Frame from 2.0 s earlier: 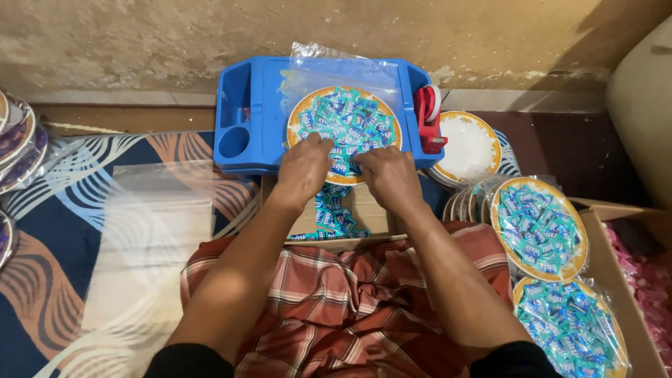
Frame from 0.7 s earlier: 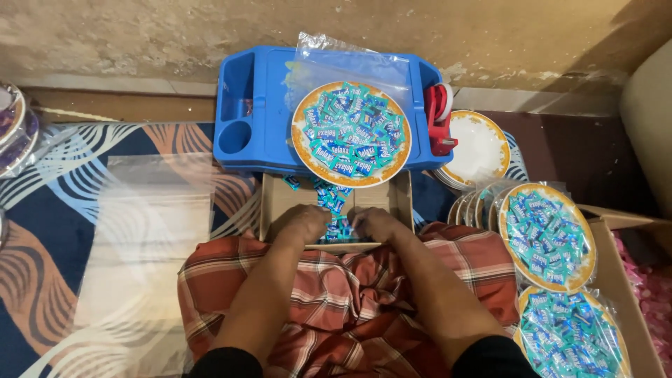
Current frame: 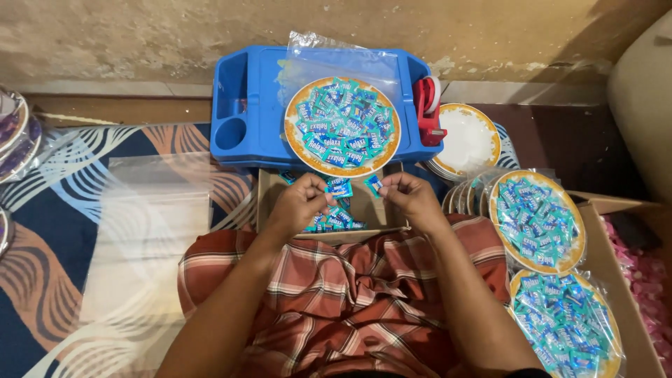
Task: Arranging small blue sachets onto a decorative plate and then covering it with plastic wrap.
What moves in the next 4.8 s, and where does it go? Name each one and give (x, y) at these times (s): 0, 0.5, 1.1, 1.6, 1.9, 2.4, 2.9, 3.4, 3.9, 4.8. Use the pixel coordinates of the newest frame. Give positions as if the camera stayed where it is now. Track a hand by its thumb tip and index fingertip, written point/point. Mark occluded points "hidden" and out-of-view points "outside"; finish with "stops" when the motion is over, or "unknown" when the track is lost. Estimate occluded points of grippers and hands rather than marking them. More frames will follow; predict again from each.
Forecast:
blue candy sachet: hidden hidden hidden hidden hidden hidden (359, 220) (373, 183) hidden hidden
left hand: (329, 198)/(326, 190) (314, 155)/(312, 158) (330, 167)/(327, 155) (330, 207)/(316, 213) (307, 226)/(299, 214) (296, 237)/(294, 234) (312, 201)/(317, 200) (310, 164)/(308, 162) (328, 204)/(315, 205) (334, 229)/(331, 228)
right hand: (381, 189)/(383, 182) (373, 159)/(372, 157) (350, 174)/(356, 152) (359, 209)/(361, 211) (348, 225)/(349, 208) (349, 237)/(343, 234) (362, 216)/(360, 217) (374, 185)/(376, 177) (373, 196)/(370, 200) (359, 231)/(362, 233)

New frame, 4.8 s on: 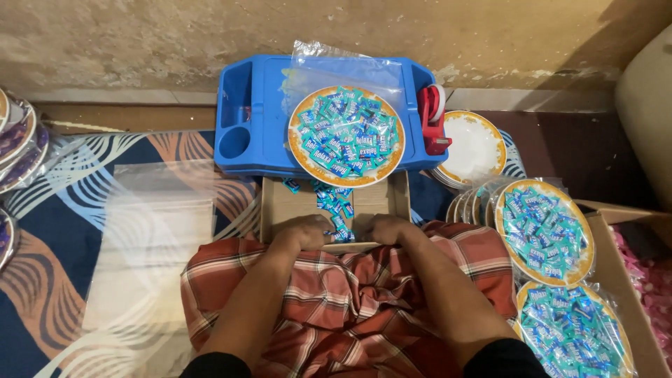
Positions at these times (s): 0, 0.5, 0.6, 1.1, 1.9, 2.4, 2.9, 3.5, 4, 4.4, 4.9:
blue candy sachet: hidden (367, 202) (372, 196) (378, 168) hidden hidden hidden hidden hidden hidden hidden
blue candy sachet: hidden hidden hidden hidden hidden hidden (364, 211) (389, 188) hidden hidden hidden
left hand: (336, 235)/(334, 233) (320, 235)/(329, 232) (321, 233)/(330, 230) (327, 212)/(332, 207) (318, 214)/(312, 216) (328, 237)/(325, 241) (337, 239)/(331, 241) (336, 217)/(345, 207) (324, 159)/(329, 152) (318, 165)/(319, 146) (305, 156)/(311, 139)
right hand: (361, 237)/(365, 238) (376, 208)/(370, 194) (380, 202)/(375, 190) (392, 168)/(391, 156) (350, 219)/(349, 209) (342, 240)/(334, 238) (366, 207)/(364, 202) (398, 183)/(399, 183) (382, 158)/(383, 141) (337, 195)/(339, 161) (320, 190)/(322, 154)

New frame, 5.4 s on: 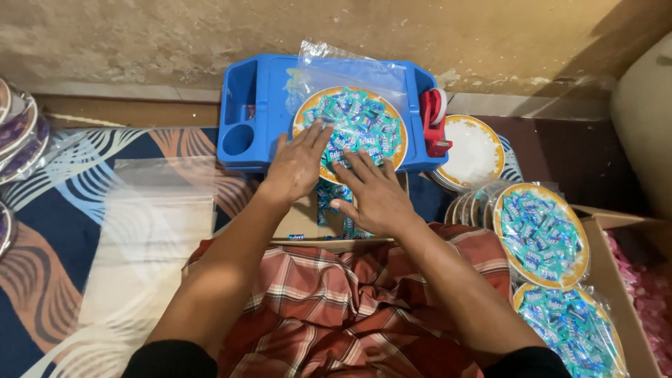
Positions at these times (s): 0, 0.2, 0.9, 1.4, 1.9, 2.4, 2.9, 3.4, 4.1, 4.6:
blue candy sachet: hidden hidden hidden hidden hidden (367, 225) (384, 195) (386, 169) hidden hidden
left hand: (310, 156)/(332, 127) (307, 159)/(332, 127) (314, 199)/(306, 200) (301, 185)/(297, 185) (312, 206)/(320, 204) (315, 241)/(323, 232) (319, 234)/(322, 232) (321, 209)/(326, 200) (332, 192)/(316, 201) (327, 229)/(328, 219)
right hand: (329, 202)/(332, 165) (328, 203)/(330, 165) (371, 203)/(380, 211) (356, 190)/(360, 185) (347, 225)/(333, 213) (378, 219)/(369, 213) (390, 199)/(393, 192) (392, 171)/(392, 166) (371, 216)/(368, 211) (350, 237)/(353, 215)

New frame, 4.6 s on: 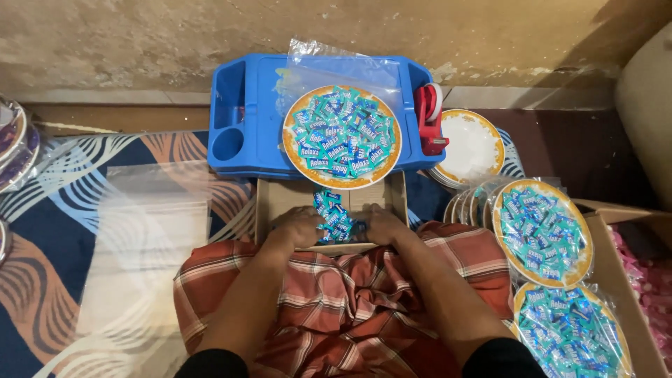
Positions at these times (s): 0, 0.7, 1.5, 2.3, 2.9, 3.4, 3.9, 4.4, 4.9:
blue candy sachet: hidden (363, 206) (382, 178) hidden hidden hidden hidden hidden hidden
blue candy sachet: hidden hidden hidden hidden hidden hidden (375, 198) (369, 163) hidden
left hand: (326, 231)/(327, 221) (335, 249)/(331, 241) (316, 175)/(316, 173) (336, 204)/(319, 209) (291, 225)/(289, 231) (301, 238)/(292, 238) (316, 225)/(321, 222) (325, 161)/(334, 156) (328, 163)/(325, 146)
right hand: (349, 239)/(352, 216) (369, 210)/(366, 202) (392, 178)/(391, 169) (396, 182)/(390, 188) (366, 230)/(366, 222) (366, 238)/(363, 235) (380, 203)/(378, 193) (379, 163)/(374, 155) (337, 196)/(341, 167)

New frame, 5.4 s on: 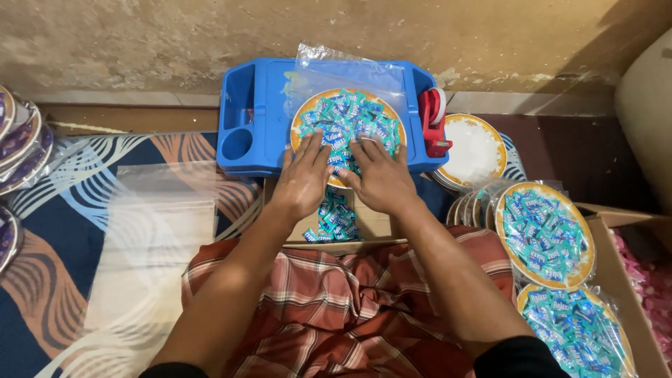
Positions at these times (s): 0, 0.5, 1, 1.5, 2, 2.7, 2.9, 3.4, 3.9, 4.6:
blue candy sachet: hidden hidden hidden (374, 205) (388, 183) hidden hidden hidden hidden hidden
blue candy sachet: hidden hidden hidden (329, 225) (340, 191) hidden hidden hidden hidden hidden
blue candy sachet: hidden hidden hidden hidden hidden hidden hidden hidden (364, 210) (381, 187)
blue candy sachet: hidden hidden hidden hidden hidden hidden hidden hidden (336, 210) (341, 178)
left hand: (332, 167)/(329, 147) (325, 225)/(315, 215) (322, 244)/(327, 242) (324, 222)/(326, 222) (332, 192)/(335, 190) (334, 219)/(324, 219) (330, 227)/(331, 211) (329, 243)/(337, 240) (329, 216)/(332, 212) (337, 182)/(339, 176)
right hand: (341, 171)/(352, 145) (366, 220)/(365, 216) (350, 244)/(344, 238) (378, 208)/(373, 198) (392, 190)/(396, 183) (370, 218)/(366, 217) (350, 230)/(353, 208) (354, 245)/(342, 239) (370, 210)/(366, 207) (388, 185)/(388, 181)

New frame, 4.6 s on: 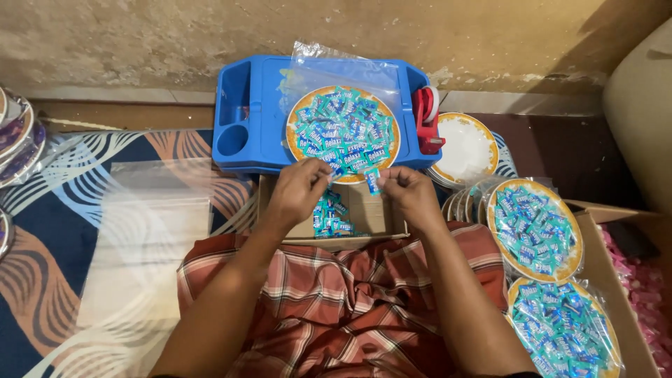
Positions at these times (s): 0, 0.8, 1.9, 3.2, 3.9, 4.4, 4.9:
blue candy sachet: hidden hidden hidden hidden hidden (366, 193) (379, 186)
blue candy sachet: hidden hidden hidden hidden hidden (335, 201) (327, 189)
left hand: (329, 177)/(331, 171) (323, 221)/(319, 209) (311, 226)/(315, 222) (327, 215)/(313, 212) (328, 243)/(327, 241) (323, 204)/(329, 194) (316, 192)/(325, 178)
right hand: (380, 180)/(380, 176) (353, 215)/(349, 209) (370, 204)/(367, 202) (370, 204)/(365, 209) (356, 242)/(345, 234) (368, 198)/(365, 197) (386, 188)/(384, 195)

